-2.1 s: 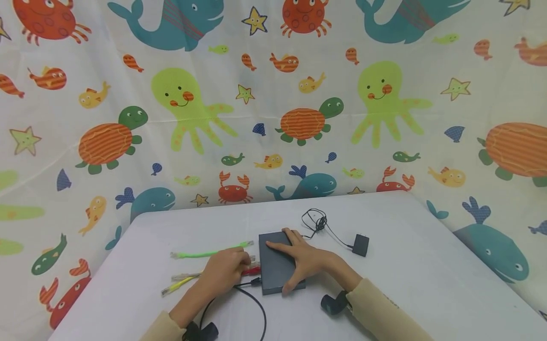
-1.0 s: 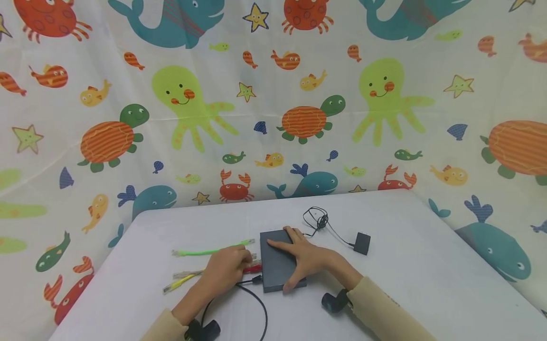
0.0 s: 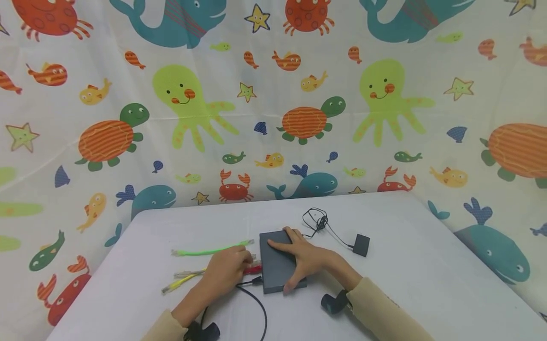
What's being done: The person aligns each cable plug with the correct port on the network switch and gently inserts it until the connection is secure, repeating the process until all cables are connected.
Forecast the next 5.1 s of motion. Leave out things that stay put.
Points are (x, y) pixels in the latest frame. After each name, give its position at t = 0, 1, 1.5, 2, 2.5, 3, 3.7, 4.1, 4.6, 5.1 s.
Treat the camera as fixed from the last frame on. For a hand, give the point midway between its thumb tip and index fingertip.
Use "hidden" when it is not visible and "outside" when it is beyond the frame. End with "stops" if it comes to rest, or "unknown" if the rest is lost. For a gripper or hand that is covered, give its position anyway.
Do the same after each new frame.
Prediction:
left hand: (245, 266) (236, 258) (240, 258) (241, 259) (242, 259) stops

